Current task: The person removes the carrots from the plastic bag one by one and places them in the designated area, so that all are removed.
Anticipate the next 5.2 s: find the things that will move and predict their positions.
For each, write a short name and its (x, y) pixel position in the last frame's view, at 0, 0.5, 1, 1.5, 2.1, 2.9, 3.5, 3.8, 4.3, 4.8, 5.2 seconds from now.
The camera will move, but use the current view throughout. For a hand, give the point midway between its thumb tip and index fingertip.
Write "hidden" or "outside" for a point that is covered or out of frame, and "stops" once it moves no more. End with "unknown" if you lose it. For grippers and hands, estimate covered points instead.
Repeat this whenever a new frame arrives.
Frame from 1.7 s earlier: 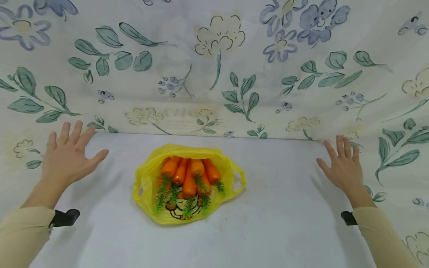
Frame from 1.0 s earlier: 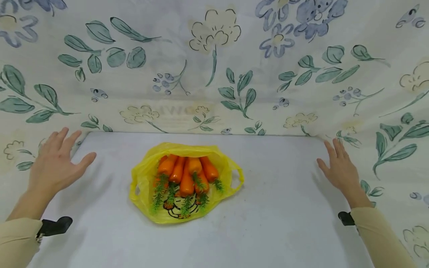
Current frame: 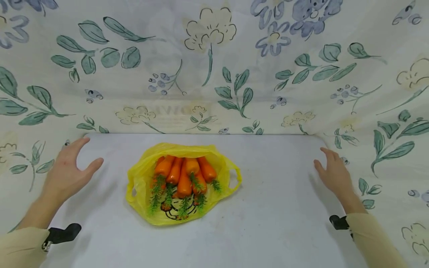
left hand: (86, 148) (94, 151) (103, 154) (112, 159) (121, 158) (135, 164) (136, 170) stops
right hand: (306, 154) (302, 155) (301, 155) (292, 156) (272, 161) (236, 172) (212, 175) (203, 175) (196, 168) (189, 163) (184, 163)

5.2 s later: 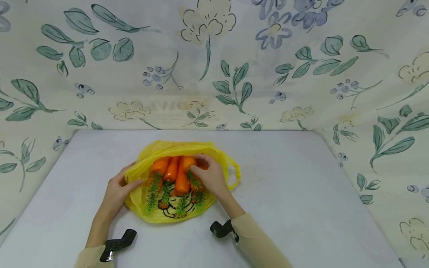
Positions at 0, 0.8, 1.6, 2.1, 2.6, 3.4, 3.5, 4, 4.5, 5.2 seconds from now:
light orange carrot: (188, 162) (185, 164) (185, 163) (185, 164) (186, 164) (192, 164) (192, 164) (189, 167) (189, 168) (197, 169)
right hand: (181, 160) (174, 163) (175, 162) (176, 163) (177, 163) (183, 165) (184, 165) (183, 170) (184, 172) (194, 172)

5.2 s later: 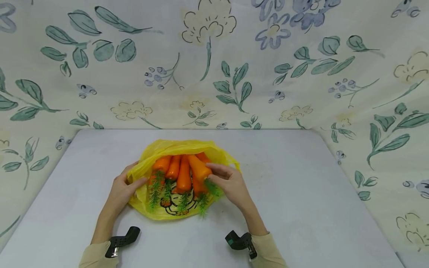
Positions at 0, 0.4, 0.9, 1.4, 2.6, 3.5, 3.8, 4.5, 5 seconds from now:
light orange carrot: (199, 167) (202, 166) (212, 159) (239, 150) (257, 159) stops
right hand: (196, 170) (201, 170) (214, 164) (240, 155) (254, 162) (251, 168) (252, 167) (256, 162) (248, 160)

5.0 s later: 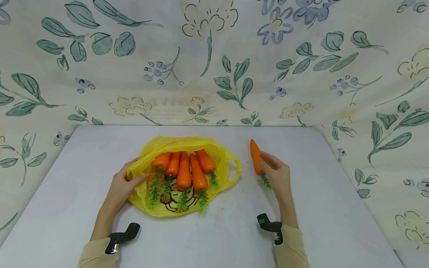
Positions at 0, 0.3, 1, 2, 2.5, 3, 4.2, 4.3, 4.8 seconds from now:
right hand: (249, 157) (237, 157) (211, 160) (197, 163) stops

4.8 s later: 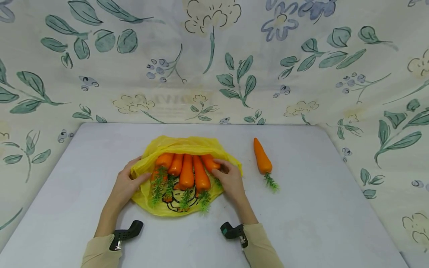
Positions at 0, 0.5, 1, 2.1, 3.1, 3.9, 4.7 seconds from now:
dark orange carrot: (210, 163) (210, 163) (211, 163) (216, 165) (215, 165) (222, 156) (254, 147)
right hand: (202, 165) (202, 165) (203, 165) (211, 165) (216, 168) (225, 164) (253, 156)

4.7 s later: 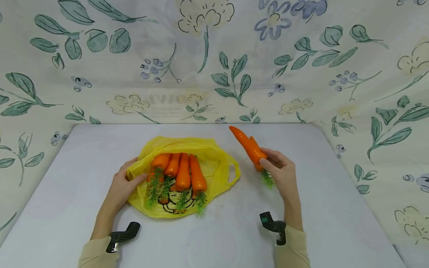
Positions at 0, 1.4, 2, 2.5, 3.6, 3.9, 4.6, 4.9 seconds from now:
dark orange carrot: (249, 146) (274, 149) (273, 154) (273, 156) stops
right hand: (249, 154) (270, 155) (268, 159) (266, 161) (263, 161) (264, 162) (271, 159) (270, 157)

